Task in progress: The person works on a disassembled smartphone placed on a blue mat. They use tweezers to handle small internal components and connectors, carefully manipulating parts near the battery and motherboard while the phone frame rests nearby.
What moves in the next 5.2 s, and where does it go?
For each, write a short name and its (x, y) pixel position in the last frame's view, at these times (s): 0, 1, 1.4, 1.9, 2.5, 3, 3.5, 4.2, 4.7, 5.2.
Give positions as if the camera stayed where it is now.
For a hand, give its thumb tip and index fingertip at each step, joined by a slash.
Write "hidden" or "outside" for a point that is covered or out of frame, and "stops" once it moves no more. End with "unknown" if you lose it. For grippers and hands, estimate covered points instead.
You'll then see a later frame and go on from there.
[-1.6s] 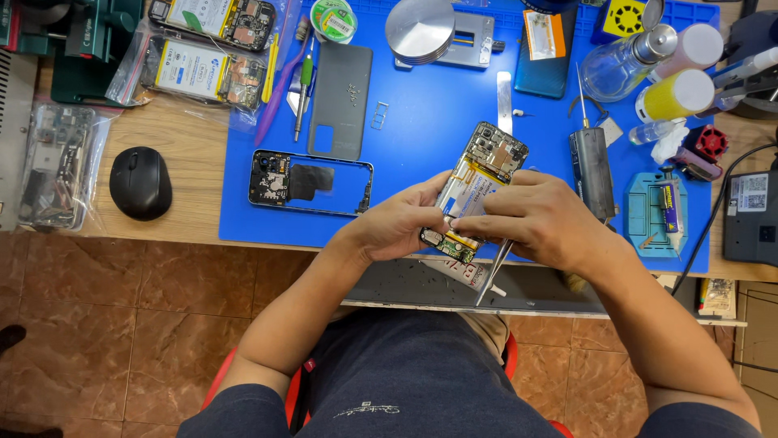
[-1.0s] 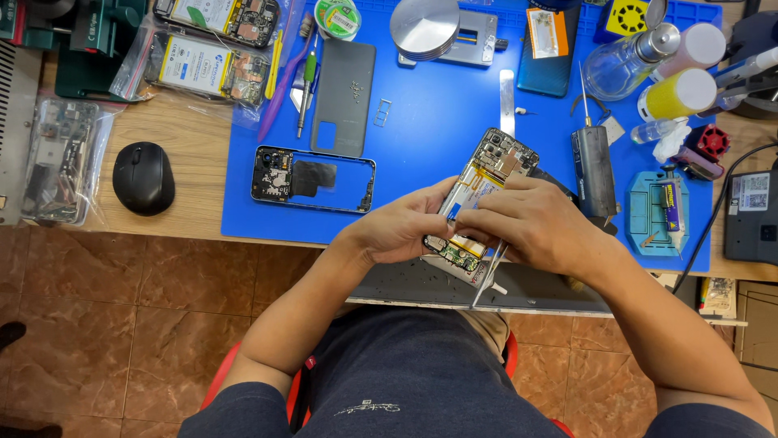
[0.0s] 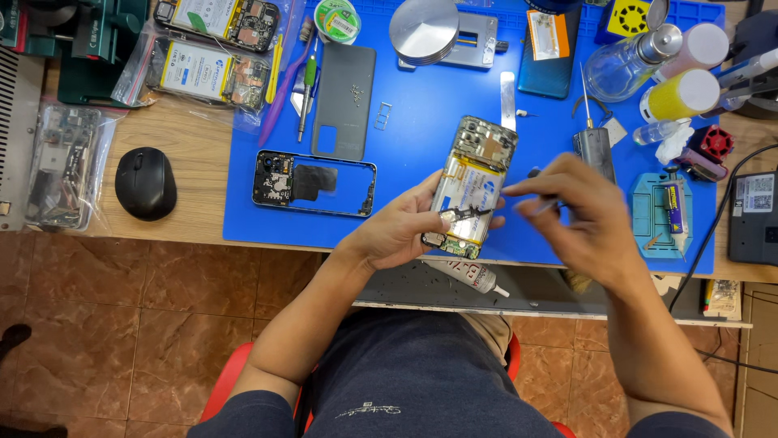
opened smartphone with exposed battery: (469, 187) (448, 151) (444, 154) stops
metal tweezers: (547, 203) (496, 174) (484, 180) (529, 170) (542, 213) (546, 190) (537, 183) stops
left hand: (453, 234)/(475, 166) (456, 186)/(435, 150) (425, 209)/(438, 189) (452, 177)/(460, 165) (451, 187)/(456, 181) (441, 189)/(456, 177) (446, 186)/(455, 179) (447, 183)/(456, 176) (448, 182)/(456, 175) (452, 186)/(465, 172)
right hand: (518, 199)/(509, 188) (453, 208)/(496, 160) (446, 210)/(493, 164) (508, 179)/(511, 164) (500, 200)/(515, 197) (507, 182)/(511, 173) (503, 181)/(506, 175) (501, 182)/(503, 176) (501, 180)/(504, 176) (506, 180)/(510, 175)

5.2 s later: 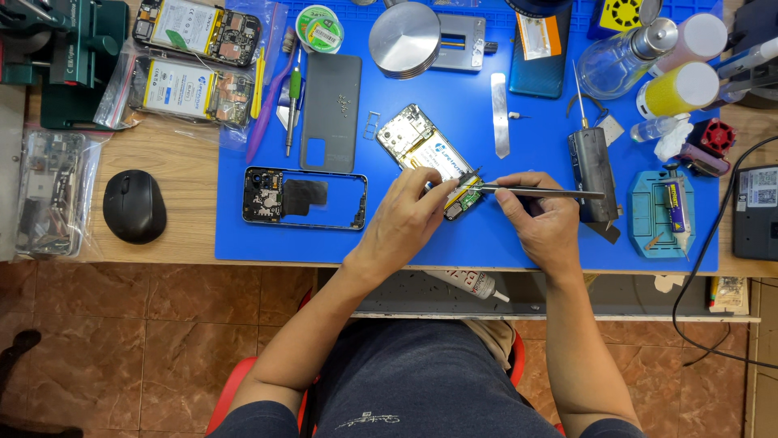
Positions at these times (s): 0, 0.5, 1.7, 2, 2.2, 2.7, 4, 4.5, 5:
metal tweezers: (535, 191) (524, 234) (520, 246) (517, 243) (545, 227) (501, 202) (516, 209) (518, 208) (506, 217)
left hand: (444, 197)/(457, 182) (449, 198)/(448, 189) (461, 205)/(457, 160) (459, 205)/(457, 168) (453, 201)/(452, 167) (447, 197)/(449, 166) (443, 210)/(446, 174) (452, 195)/(452, 156) (442, 199)/(443, 162)
right hand: (499, 189)/(502, 183) (484, 210)/(499, 208) (484, 222)/(494, 211) (485, 218)/(493, 205) (528, 209)/(523, 188) (465, 198)/(473, 176) (483, 201)/(494, 183) (486, 201)/(496, 183) (475, 212)/(482, 192)

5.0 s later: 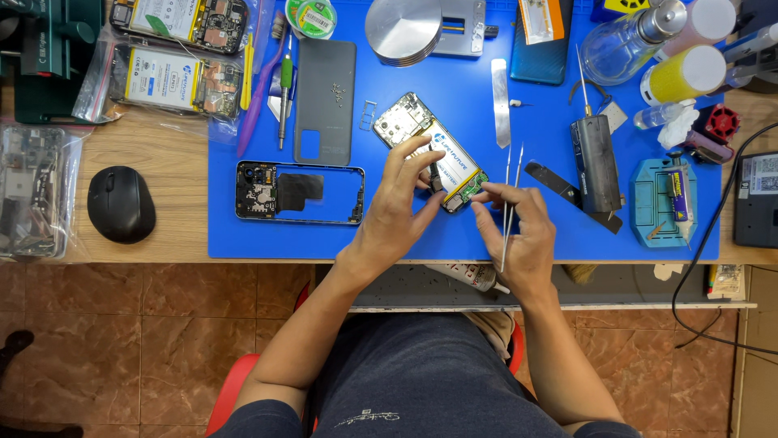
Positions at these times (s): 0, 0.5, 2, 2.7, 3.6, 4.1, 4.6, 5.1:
metal tweezers: (508, 209) (491, 216) (473, 208) (539, 206) (525, 200) stops
left hand: (442, 192)/(443, 154) (439, 194)/(439, 155) (439, 195)/(442, 153) (440, 192)/(439, 193) stops
right hand: (475, 204)/(483, 184) (461, 210)/(465, 194) (454, 204)/(448, 200) (532, 208)/(535, 156) (497, 191)/(493, 180) stops

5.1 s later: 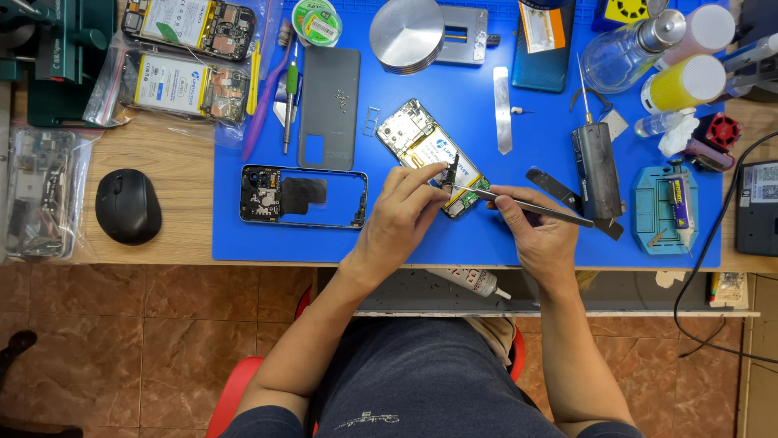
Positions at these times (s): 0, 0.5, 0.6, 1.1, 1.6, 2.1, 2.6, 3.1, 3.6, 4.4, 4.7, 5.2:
metal tweezers: (525, 204) (531, 205) (535, 204) (520, 228) (508, 244) (501, 240) (499, 240) (508, 239) (537, 225) (541, 184) (535, 184) (556, 183)
left hand: (442, 197)/(444, 198) (444, 198)/(445, 197) (444, 198)/(445, 199) (438, 194)/(447, 191) (442, 195)/(444, 195) (443, 193)/(447, 188) (442, 190)/(433, 145) (440, 185)/(440, 155) (441, 184)/(445, 158) (438, 174)/(446, 152) stops
right hand: (497, 195)/(495, 187) (501, 195)/(496, 189) (508, 195)/(502, 186) (491, 208)/(492, 192) (479, 220)/(480, 204) (479, 218)/(477, 204) (477, 223)/(473, 208) (483, 219)/(478, 206) (512, 207)/(502, 197) (522, 177)/(507, 179) (514, 176)/(500, 179) (575, 209)/(538, 153)

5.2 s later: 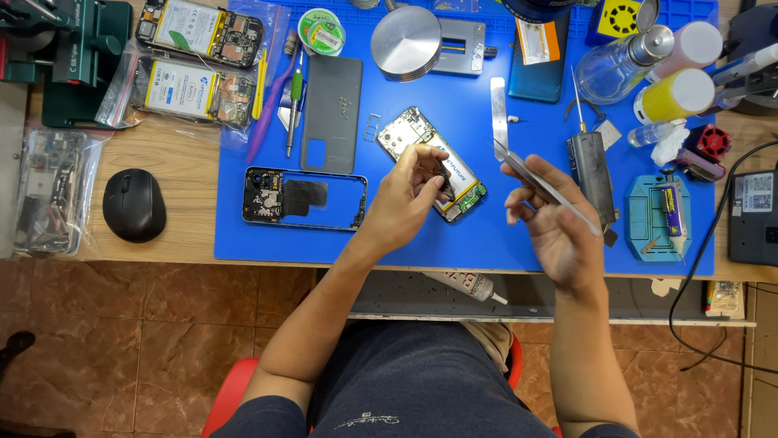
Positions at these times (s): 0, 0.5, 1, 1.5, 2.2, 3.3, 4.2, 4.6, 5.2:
metal tweezers: (547, 186) (555, 202) (515, 208) (487, 211) (489, 207) (485, 198) (483, 196) (483, 196) (490, 196)
left hand: (438, 179)/(447, 157) (447, 174)/(462, 162) (447, 176)/(462, 146) (446, 177)/(461, 152) (448, 177)/(460, 157) (454, 181)/(455, 167) stops
right hand: (565, 210)/(530, 158) (635, 218)/(543, 171) (486, 197)/(481, 189) (464, 198)/(457, 190) (468, 197)/(462, 191) (459, 183)/(466, 189) (462, 186)/(468, 194) (465, 187)/(469, 193) (460, 183)/(463, 180)

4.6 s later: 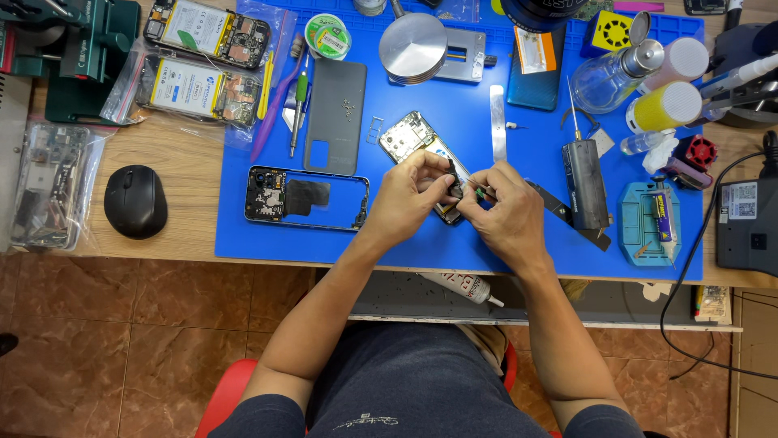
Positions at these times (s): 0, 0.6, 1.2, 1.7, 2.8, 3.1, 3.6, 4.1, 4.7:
metal tweezers: (485, 198) (492, 198) (489, 206) (491, 214) (500, 211) (499, 212) (499, 212) (503, 209) (495, 209)
left hand: (452, 178)/(452, 166) (453, 180)/(456, 167) (452, 180)/(452, 166) (452, 190)/(455, 147) (452, 193)/(455, 146) (452, 193)/(456, 146) (450, 192)/(454, 146) (451, 190)/(451, 147) (447, 187)/(452, 161)

